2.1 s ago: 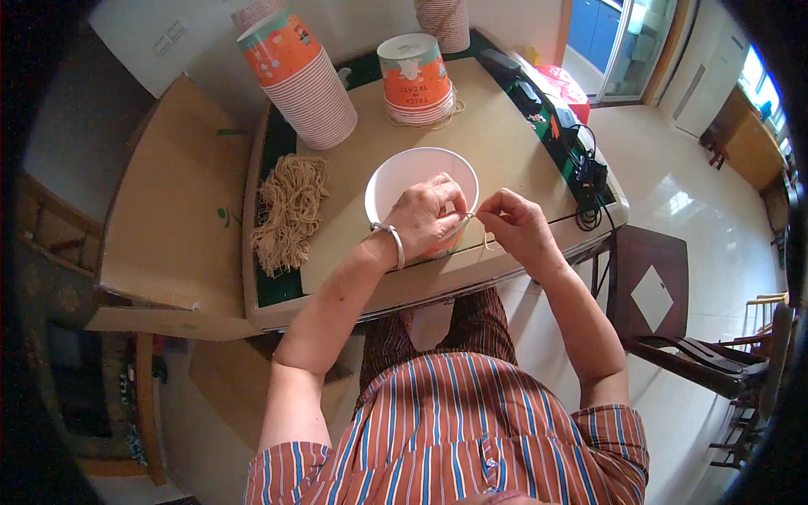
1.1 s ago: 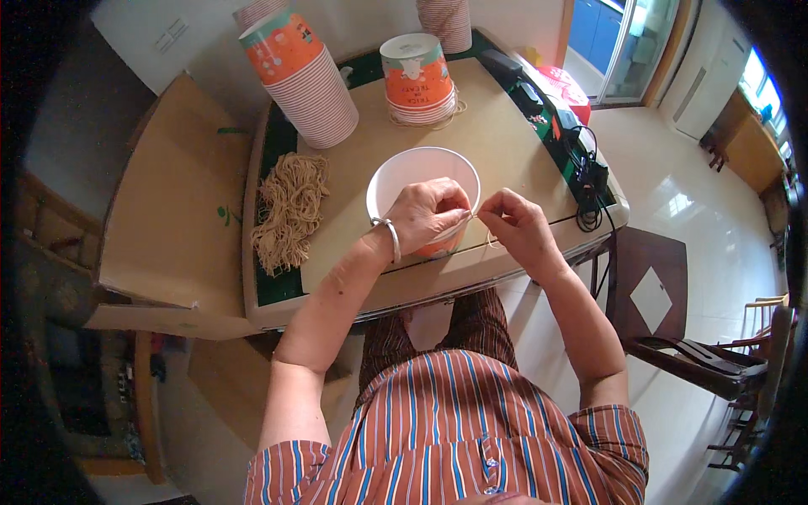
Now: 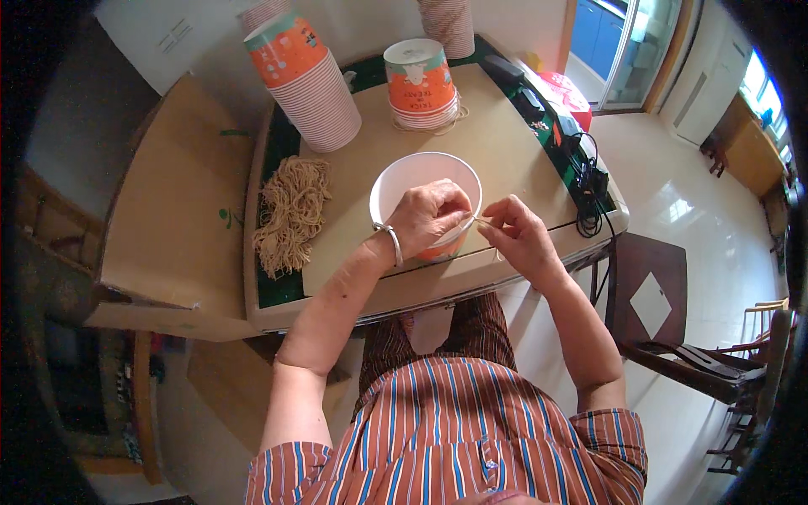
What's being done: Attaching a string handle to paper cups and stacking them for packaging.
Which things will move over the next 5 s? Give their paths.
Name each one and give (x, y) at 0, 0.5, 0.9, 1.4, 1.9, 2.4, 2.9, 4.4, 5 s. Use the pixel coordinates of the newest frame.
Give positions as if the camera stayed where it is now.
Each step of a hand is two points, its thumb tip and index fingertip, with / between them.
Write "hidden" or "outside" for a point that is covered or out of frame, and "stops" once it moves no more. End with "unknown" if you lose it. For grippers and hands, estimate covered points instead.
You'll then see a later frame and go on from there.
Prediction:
orange paper cup with white inside: (425, 201) (420, 202) (418, 205) (420, 205) (426, 206) (435, 203) (426, 201) (410, 215) (410, 207)
beige string handle: (480, 221) (476, 216) (476, 216) (476, 222) (497, 228) (511, 232) (513, 234) (508, 213) (491, 215)
left hand: (462, 216)/(462, 212) (465, 216)/(465, 210) (466, 217)/(466, 211) (463, 218)/(461, 213) (475, 228)/(485, 213) (496, 233)/(499, 224) (478, 230)/(485, 226) (474, 209)/(474, 206) (477, 217)/(476, 215)
right hand: (482, 226)/(486, 217) (476, 224)/(479, 215) (480, 222)/(483, 219) (485, 228)/(489, 218) (519, 232)/(509, 207) (529, 234)/(517, 203) (540, 239)/(525, 202) (541, 218)/(530, 188) (498, 211)/(497, 209)

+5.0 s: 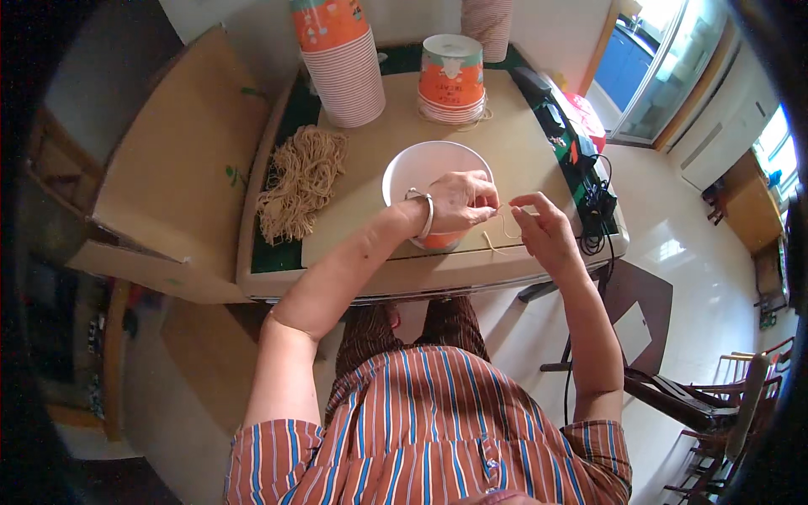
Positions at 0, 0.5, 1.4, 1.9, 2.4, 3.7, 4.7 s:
beige string handle: (505, 215) (501, 219) (502, 209) (504, 225) (477, 201) (454, 153) (472, 156)
left hand: (492, 214)/(490, 212) (491, 216)/(491, 211) (484, 192)/(486, 186) (502, 243)/(511, 213) (465, 177)/(473, 175) (437, 142)/(441, 144) (455, 138)/(461, 136)
right hand: (513, 212)/(511, 210) (502, 208)/(507, 213) (523, 192)/(512, 190) (512, 187)/(501, 182) (494, 214)/(491, 196) (476, 218)/(473, 220) (481, 213)/(471, 207)

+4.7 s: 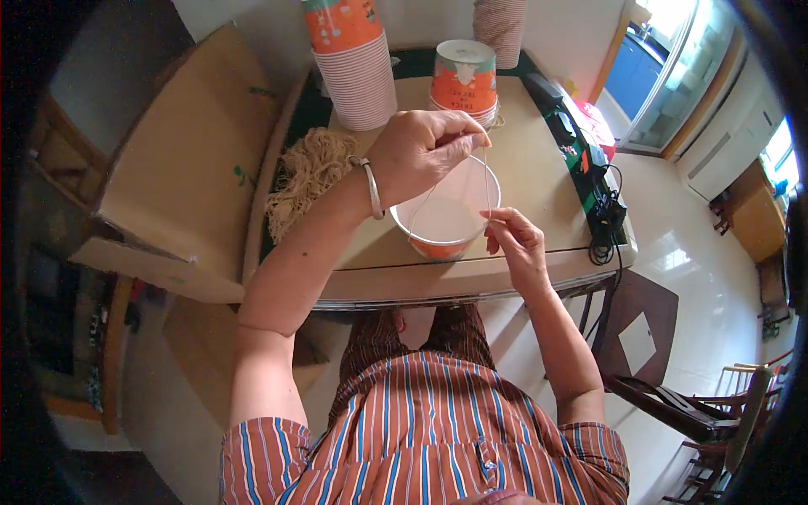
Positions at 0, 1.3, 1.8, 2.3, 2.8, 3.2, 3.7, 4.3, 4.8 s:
orange paper cup with white inside: (444, 206) (441, 203) (444, 206) (441, 204) (443, 202) (454, 203) (460, 206) stops
beige string handle: (486, 164) (480, 163) (480, 173) (460, 179) (444, 191) (425, 206) (428, 224) (484, 257) (447, 287)
left hand: (471, 146)/(476, 143) (471, 135)/(475, 134) (470, 148)/(475, 144) (440, 145)/(444, 138) (420, 173)/(415, 157) (373, 197)/(372, 185) (385, 229)/(389, 220) (442, 328)/(451, 315) (426, 299)/(427, 290)
right hand: (492, 221)/(482, 214) (479, 225)/(473, 213) (482, 226)/(473, 210) (507, 221)/(503, 198) (450, 236)/(444, 221) (475, 244)/(468, 236) (526, 237)/(508, 228) (467, 287)/(462, 272) (464, 292)/(457, 288)

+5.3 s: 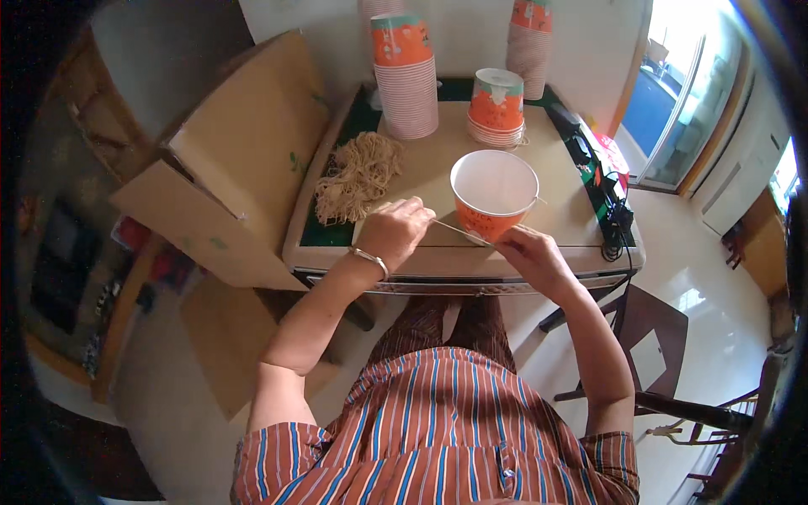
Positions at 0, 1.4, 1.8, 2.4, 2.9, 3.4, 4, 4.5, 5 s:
orange paper cup with white inside: (494, 194) (494, 194) (493, 194) (470, 169) (467, 185) (466, 189) (471, 195) (463, 194) (457, 189)
beige string handle: (461, 232) (441, 250) (459, 249) (497, 211) (500, 211) (499, 210) (487, 218) stops
left hand: (426, 223)/(428, 220) (423, 203)/(434, 192) (444, 185)/(458, 179) (445, 179)/(452, 170) (450, 172)/(451, 171) (454, 169)/(464, 163) (457, 168)/(474, 152) (457, 165)/(467, 162) (449, 165)/(460, 165)
right hand: (503, 249)/(503, 245) (460, 254)/(458, 247) (472, 256)/(468, 247) (490, 232)/(485, 229) (506, 213)/(499, 204) (507, 219)/(505, 211) (495, 225)/(492, 218) (495, 222)/(493, 215) (498, 219)/(494, 212)

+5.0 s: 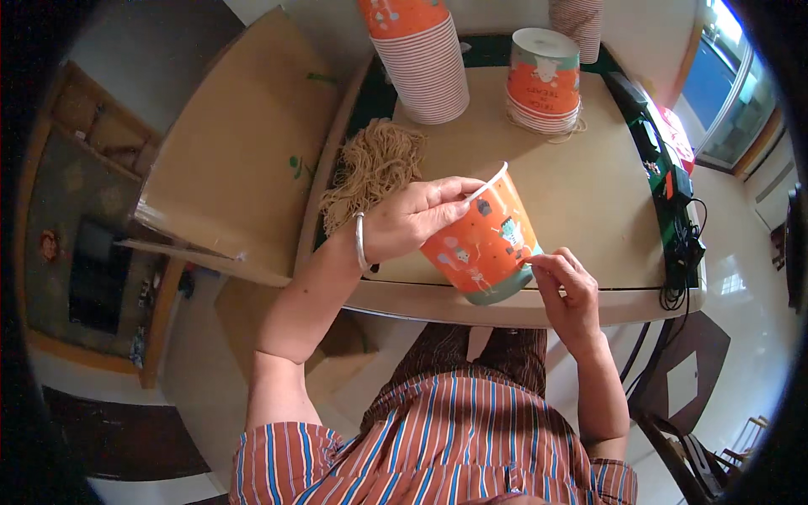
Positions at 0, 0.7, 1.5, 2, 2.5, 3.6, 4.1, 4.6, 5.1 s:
orange paper cup with white inside: (482, 237) (479, 224) (481, 219) (481, 221) (484, 230) (488, 233) stops
beige string handle: (524, 261) (516, 256) (517, 253) (515, 255) (512, 247) (505, 248) (501, 255) (480, 252) (501, 256)
left hand: (470, 205)/(490, 193) (469, 190)/(477, 194) (482, 175)/(480, 189) (491, 181)/(489, 194) (505, 196)/(501, 209) (511, 207)/(499, 220) (514, 210)/(502, 222) stops
right hand: (539, 270)/(534, 261) (528, 267)/(524, 257) (529, 262)/(525, 254) (524, 263)/(521, 254) (514, 252)/(514, 210) (502, 264)/(509, 224) (503, 267)/(515, 222) (496, 274)/(496, 241) (505, 272)/(522, 229)

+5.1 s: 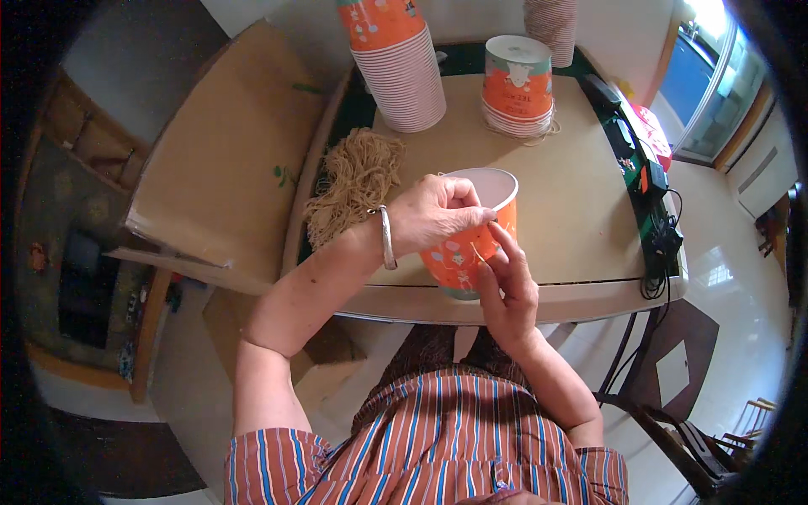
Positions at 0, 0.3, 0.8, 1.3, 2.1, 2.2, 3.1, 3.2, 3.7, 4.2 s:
beige string handle: (478, 254) (480, 253) (475, 261) (494, 241) (497, 244) (496, 243) (499, 268) (498, 269) (518, 251) (536, 230)
left hand: (488, 214)/(478, 222) (493, 214)/(483, 222) (493, 216)/(485, 221) (496, 211)/(489, 220) (495, 228)/(489, 233) (497, 228)/(490, 233) (493, 267)/(495, 265) (491, 268)/(492, 265) (480, 256)/(479, 253) (488, 275)/(484, 268)
right hand: (484, 269)/(498, 227) (486, 268)/(495, 229) (483, 271)/(482, 252) (501, 253)/(503, 241) (503, 256)/(510, 257) (502, 256)/(509, 257) (497, 273)/(506, 275) (496, 275)/(505, 276) (515, 276)/(522, 273) (553, 238)/(552, 229)

